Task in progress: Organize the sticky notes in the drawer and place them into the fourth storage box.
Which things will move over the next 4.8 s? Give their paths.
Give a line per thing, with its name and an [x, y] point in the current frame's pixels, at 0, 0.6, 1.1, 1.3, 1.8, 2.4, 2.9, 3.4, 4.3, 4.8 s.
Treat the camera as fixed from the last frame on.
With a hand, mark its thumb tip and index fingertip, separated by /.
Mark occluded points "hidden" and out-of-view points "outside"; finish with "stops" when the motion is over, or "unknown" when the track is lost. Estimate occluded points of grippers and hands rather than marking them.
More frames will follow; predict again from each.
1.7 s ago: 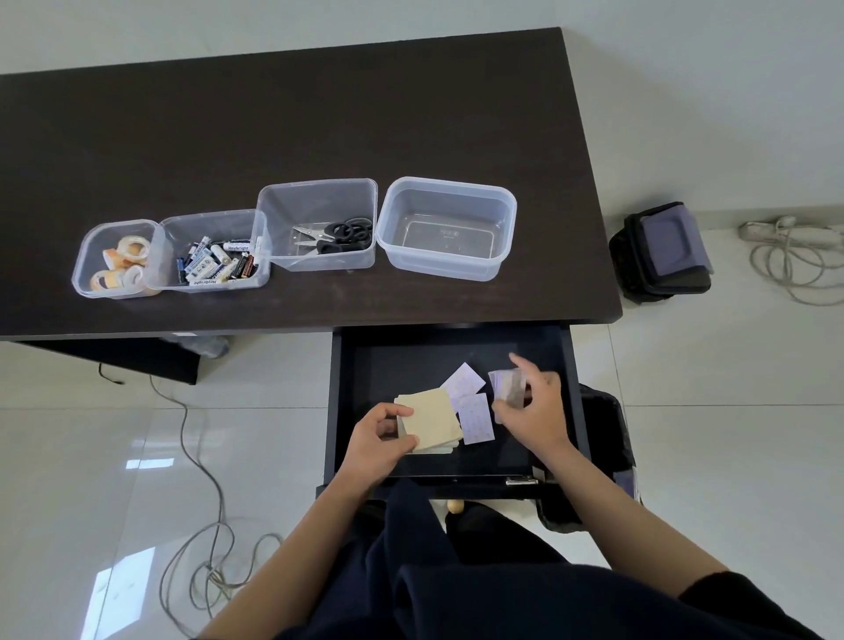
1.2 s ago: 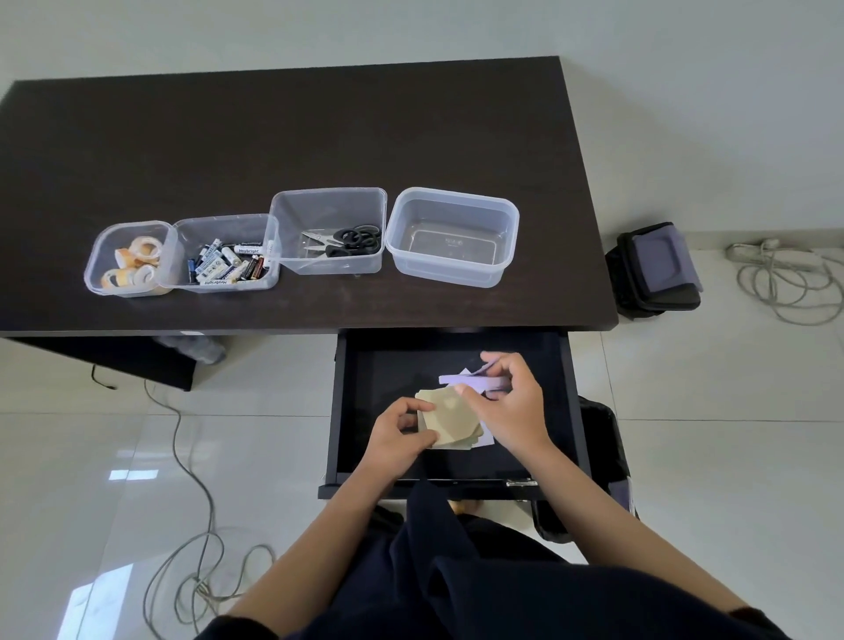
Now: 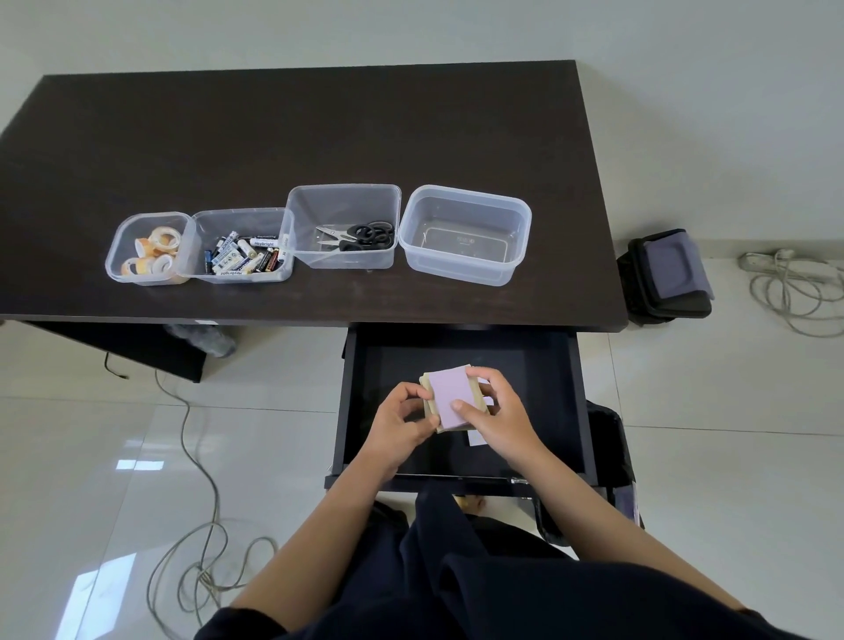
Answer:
stack of yellow sticky notes: [451, 401] [450, 413] [420, 425] [414, 428] [426, 428] [436, 413] [448, 412] [447, 414] [445, 413] [423, 412]
purple sticky note pad: [452, 397] [442, 410] [409, 422] [405, 424] [417, 424] [429, 406] [437, 409] [436, 412] [427, 416] hidden
purple sticky note pad: [479, 428] [479, 428] [480, 419] [477, 414] [474, 383] [445, 392] [454, 398] [450, 402] [439, 407] [413, 407]
left hand: [439, 421]/[433, 401] [436, 419]/[426, 404] [403, 431]/[398, 411] [397, 434]/[393, 413] [410, 431]/[408, 410] [432, 410]/[424, 388] [441, 414]/[432, 393] [437, 418]/[430, 398] [438, 422]/[439, 392] [413, 421]/[410, 396]
right hand: [454, 402]/[464, 373] [443, 415]/[448, 387] [466, 416]/[485, 392] [461, 424]/[481, 395] [463, 391]/[475, 360] [446, 394]/[452, 390] [449, 395]/[472, 382] [456, 398]/[465, 396] [442, 403]/[449, 400] [467, 385]/[483, 378]

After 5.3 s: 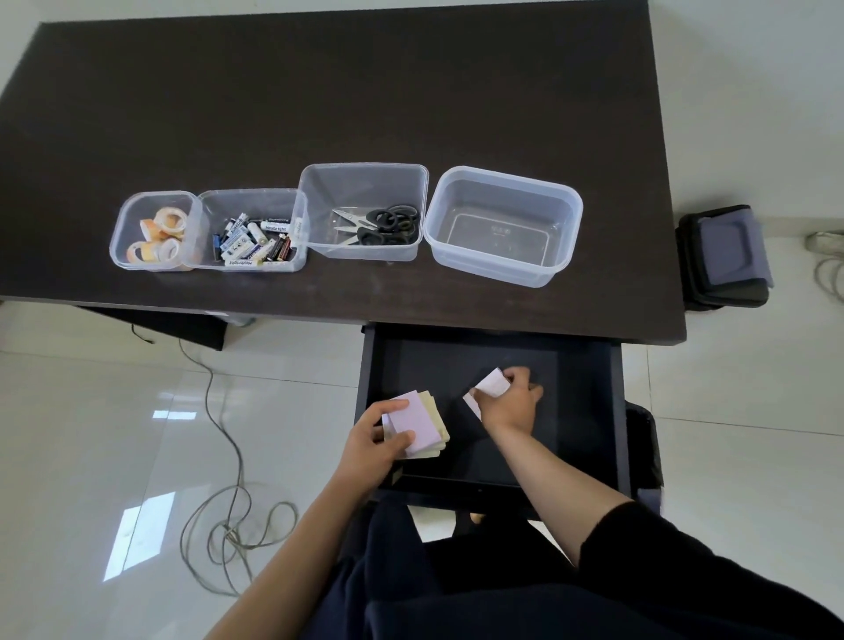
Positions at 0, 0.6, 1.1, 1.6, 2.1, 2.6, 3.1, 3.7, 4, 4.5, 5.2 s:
stack of yellow sticky notes: [421, 426] [444, 434] [462, 443] [464, 454] [457, 445] [457, 437] [469, 434] [474, 378] [481, 357] [493, 356] [483, 330]
purple sticky note pad: [413, 422] [437, 426] [456, 430] [459, 447] [453, 433] [447, 424] [453, 422] [460, 366] [468, 344] hidden hidden
pink and lilac sticky note pad: [487, 391] [456, 405] [476, 445] [478, 457] [475, 455] [474, 436] [476, 428] [485, 374] [490, 353] [510, 363] [486, 320]
left hand: [410, 436]/[409, 408] [436, 434]/[437, 405] [461, 443]/[459, 412] [463, 449]/[463, 417] [457, 442]/[457, 412] [458, 435]/[452, 390] [463, 433]/[457, 382] [455, 376]/[430, 316] [464, 346]/[441, 291] [470, 337]/[437, 288] [460, 305]/[443, 262]
right hand: [474, 390]/[499, 377] [477, 397]/[485, 397] [463, 408]/[475, 401] [469, 428]/[474, 414] [473, 414]/[472, 399] [486, 398]/[484, 389] [486, 396]/[495, 386] [474, 361]/[487, 322] [473, 342]/[485, 300] [484, 355]/[496, 306] [469, 318]/[491, 269]

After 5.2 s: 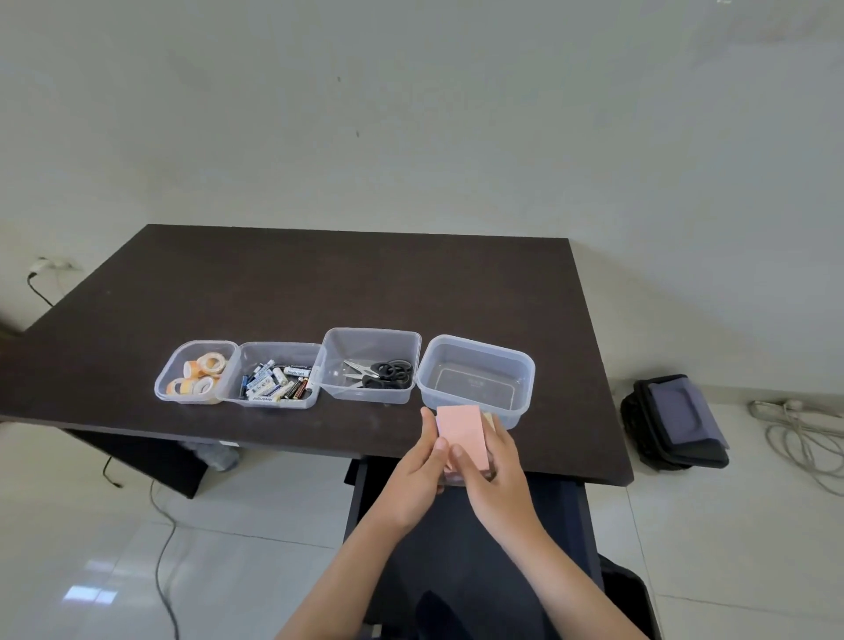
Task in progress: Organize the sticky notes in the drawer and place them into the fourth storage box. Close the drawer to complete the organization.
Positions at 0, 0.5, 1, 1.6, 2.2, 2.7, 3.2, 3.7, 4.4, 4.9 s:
stack of yellow sticky notes: [462, 455] [451, 418] [464, 368] [460, 387] stops
pink and lilac sticky note pad: [462, 438] [440, 398] [450, 345] [444, 371] stops
black desk drawer: [472, 554] [472, 554] [472, 554] [472, 554] [472, 554] [472, 554] [472, 554] [472, 554] [480, 538] [489, 541]
left hand: [444, 434]/[431, 401] [422, 397]/[431, 370] [415, 363]/[416, 346] [423, 377]/[425, 356] [424, 382]/[424, 350] [424, 392]/[428, 354] [423, 392]/[427, 355] [401, 415]/[405, 387] outside/[336, 604] outside/[329, 604]
right hand: [450, 442]/[467, 407] [432, 401]/[448, 375] [446, 350]/[472, 330] [440, 372]/[463, 361] [437, 383]/[468, 363] [437, 384]/[461, 372] [437, 381]/[455, 367] [444, 419]/[454, 398] outside outside

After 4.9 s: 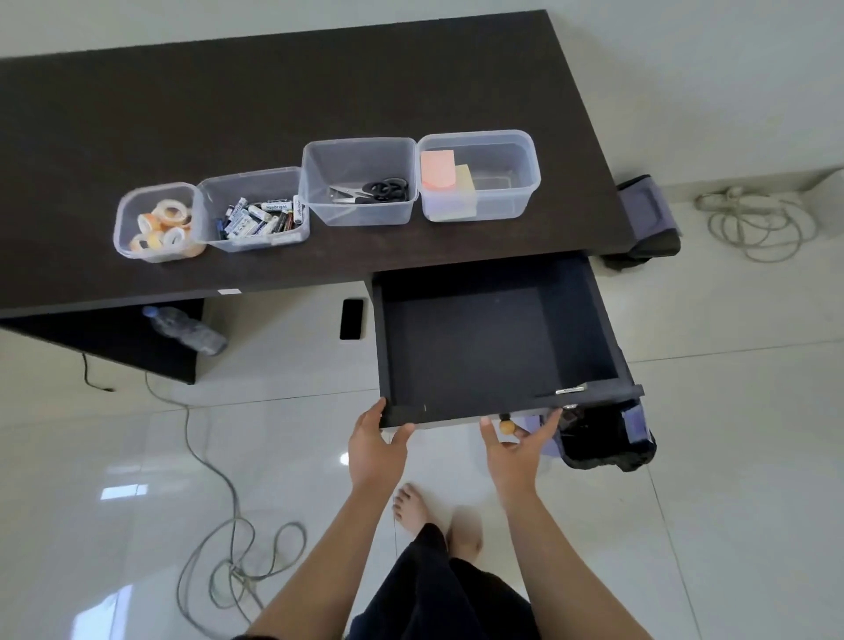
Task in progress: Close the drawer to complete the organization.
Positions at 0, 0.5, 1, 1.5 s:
black desk drawer: [496, 339] [493, 319] [486, 312] hidden
left hand: [410, 421]/[380, 398] [404, 373]/[377, 356] [401, 288]/[363, 284] [405, 281]/[362, 287]
right hand: [481, 419]/[555, 408] [480, 371]/[547, 360] [458, 292]/[525, 281] [457, 276]/[481, 286]

